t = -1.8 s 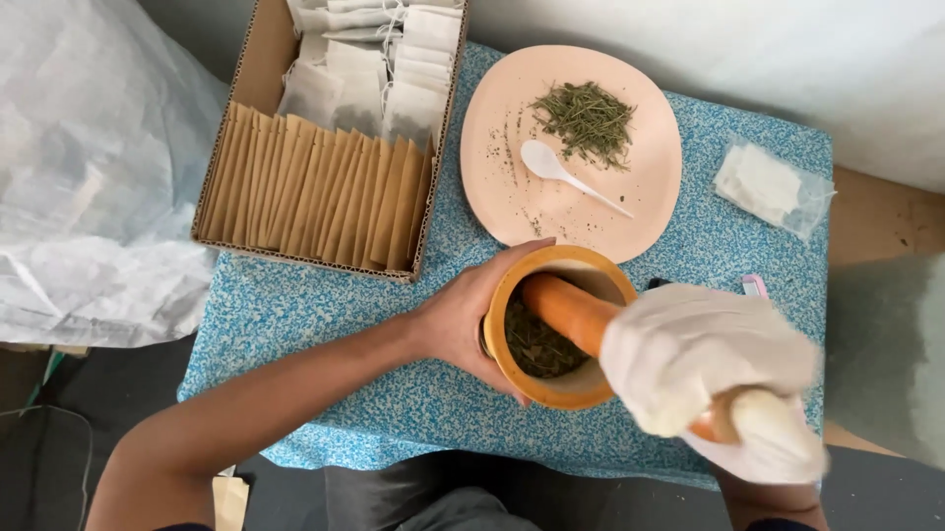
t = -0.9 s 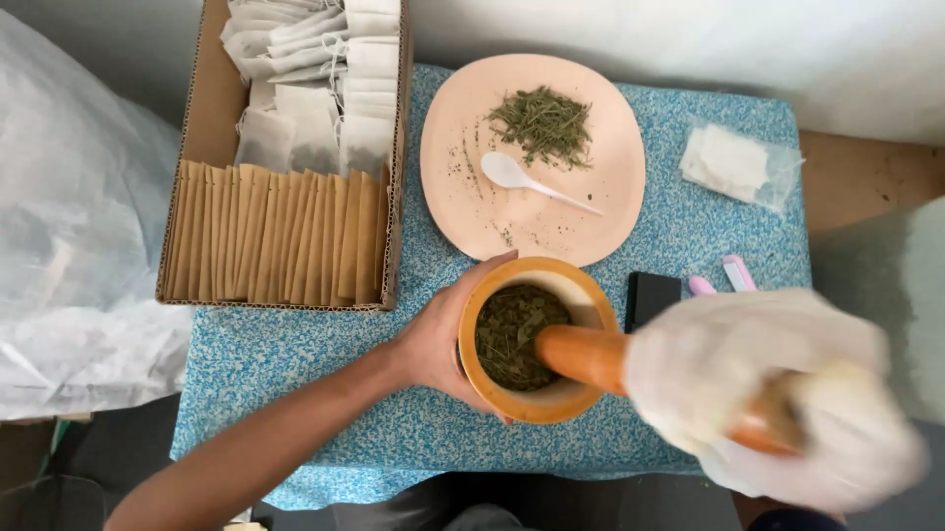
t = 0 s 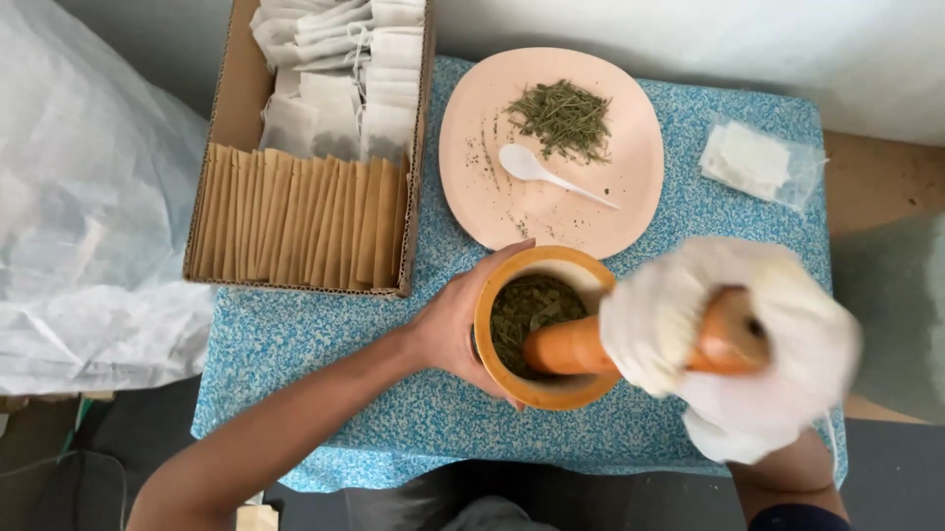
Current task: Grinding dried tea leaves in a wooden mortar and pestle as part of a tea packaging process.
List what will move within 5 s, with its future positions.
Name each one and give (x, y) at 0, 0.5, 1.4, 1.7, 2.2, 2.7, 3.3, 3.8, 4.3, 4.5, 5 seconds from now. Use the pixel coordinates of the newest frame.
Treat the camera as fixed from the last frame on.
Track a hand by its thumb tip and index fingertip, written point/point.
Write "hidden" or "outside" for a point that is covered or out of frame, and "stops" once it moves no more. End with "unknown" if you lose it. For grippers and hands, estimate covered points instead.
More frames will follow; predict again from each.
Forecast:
orange wooden pestle: (635, 341) (639, 363) (686, 358) (675, 349) (652, 300) (642, 306) (642, 344) (636, 338) (626, 340) (601, 343) (629, 352)
left hand: (512, 404)/(524, 246) (511, 401)/(522, 243) (519, 398)/(532, 244) (523, 394)/(544, 250) (514, 387)/(535, 241) (507, 396)/(521, 239) (500, 401)/(526, 245) (503, 397)/(523, 236) (503, 399)/(529, 246) stops
right hand: (674, 367)/(650, 345) (682, 390)/(671, 394) (914, 395)/(681, 383) (826, 340)/(673, 397) (830, 294)/(679, 347) (808, 315)/(724, 400) (712, 305)/(691, 404) (762, 376)/(724, 430) (704, 395)/(710, 421) (710, 322)/(691, 325) (699, 398)/(698, 376)

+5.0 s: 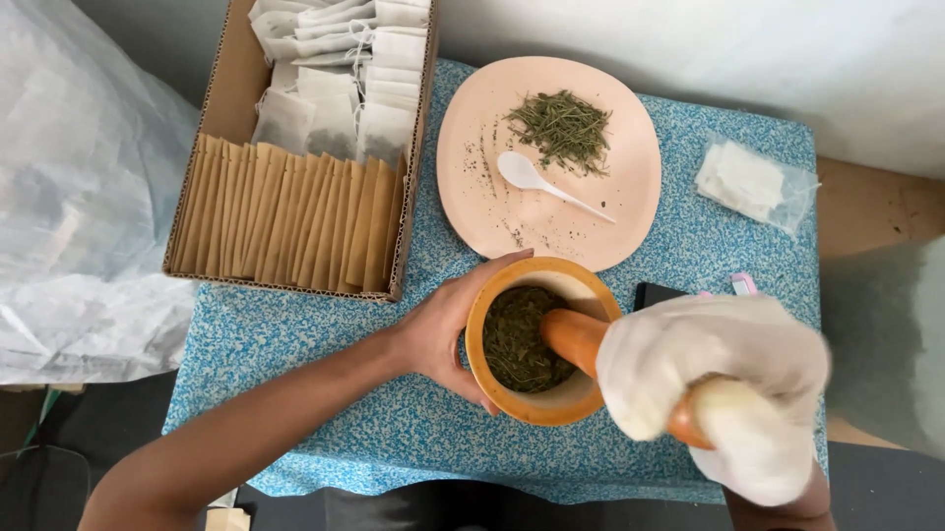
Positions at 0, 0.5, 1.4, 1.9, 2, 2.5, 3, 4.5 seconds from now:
orange wooden pestle: (623, 366) (611, 333) (629, 342) (636, 347) (619, 343) (629, 360) (620, 350) (635, 344)
left hand: (491, 409)/(523, 253) (490, 410)/(523, 252) (493, 408)/(521, 254) (491, 407)/(518, 250) (492, 407)/(519, 252) (491, 401)/(518, 249) (490, 406)/(519, 251) (499, 402)/(505, 239)
right hand: (694, 415)/(693, 392) (688, 410)/(673, 401) (677, 378)/(656, 402) (661, 417)/(674, 426) (662, 418)/(658, 398) (642, 395)/(635, 409) (676, 386)/(651, 383) (681, 336)/(675, 342)

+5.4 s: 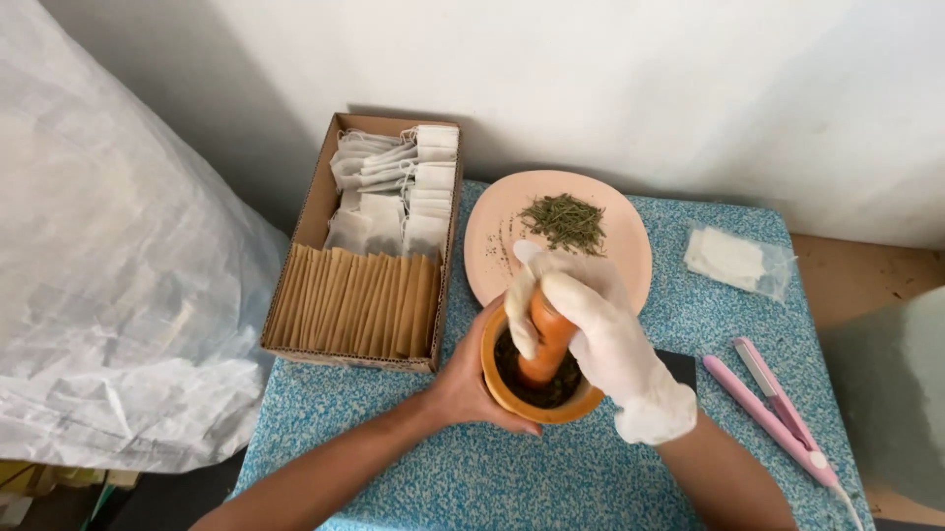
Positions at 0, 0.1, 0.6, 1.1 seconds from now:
orange wooden pestle: (548, 333) (559, 332) (570, 324) (587, 338)
left hand: (538, 439)/(514, 285) (539, 438)/(512, 287) (549, 421)/(508, 278) (545, 411)/(503, 274)
right hand: (599, 272)/(548, 308) (565, 289)/(535, 328) (586, 288)/(553, 335) (614, 309)/(585, 348)

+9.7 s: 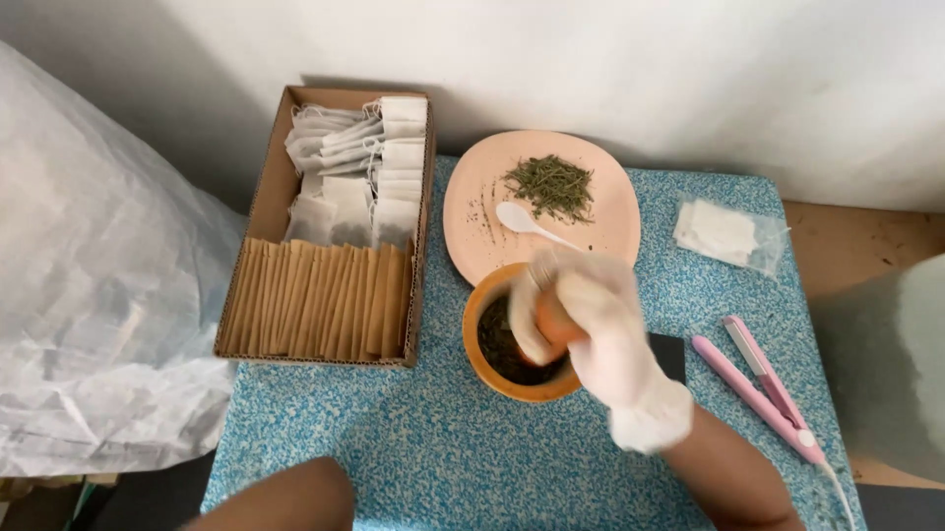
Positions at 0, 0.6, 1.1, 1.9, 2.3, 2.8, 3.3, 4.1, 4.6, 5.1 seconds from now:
orange wooden pestle: (549, 327) (556, 336) (555, 312) (564, 318) (571, 334) (569, 330) (560, 320) stops
left hand: (232, 530)/(248, 382) (489, 377)/(535, 253) (483, 392)/(560, 270) (483, 393)/(551, 273) (483, 395)/(558, 272) (483, 396)/(562, 275) (483, 396)/(555, 288) (483, 395)/(565, 275) (484, 396)/(557, 273) (487, 395)/(554, 277)
right hand: (562, 276)/(528, 327) (584, 288)/(558, 335) (597, 265)/(562, 310) (610, 270)/(564, 328) (596, 279)/(565, 338) (584, 271)/(553, 334) (593, 267)/(555, 315) (582, 272)/(551, 328) (581, 269)/(554, 336) (575, 264)/(551, 331)

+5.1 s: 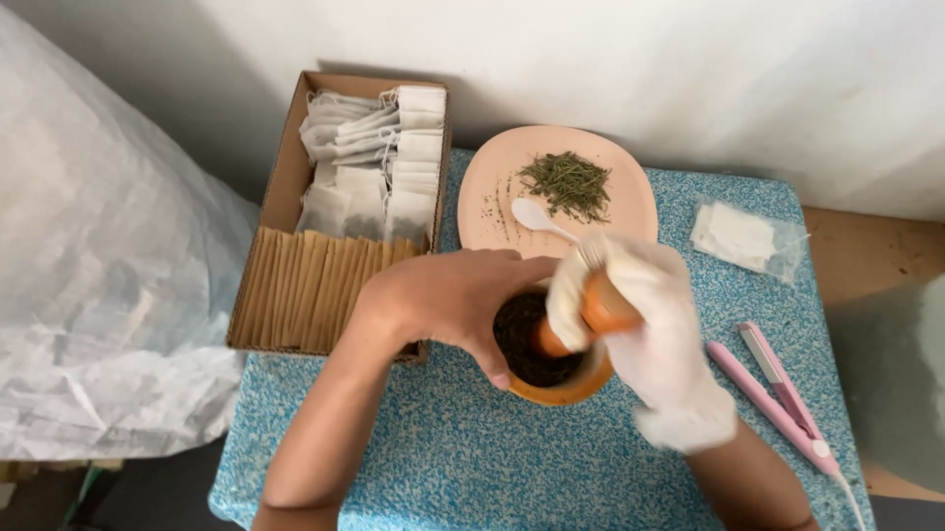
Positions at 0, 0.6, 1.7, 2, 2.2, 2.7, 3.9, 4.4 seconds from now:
orange wooden pestle: (583, 319) (622, 351) (611, 353) (602, 342) (604, 338) (605, 325) stops
right hand: (609, 267)/(577, 333) (651, 297)/(608, 333) (652, 289)/(605, 368) (628, 275)/(584, 340) (621, 280)/(582, 347) (619, 262)/(588, 344) (657, 266)/(591, 357) (634, 287)/(596, 362)

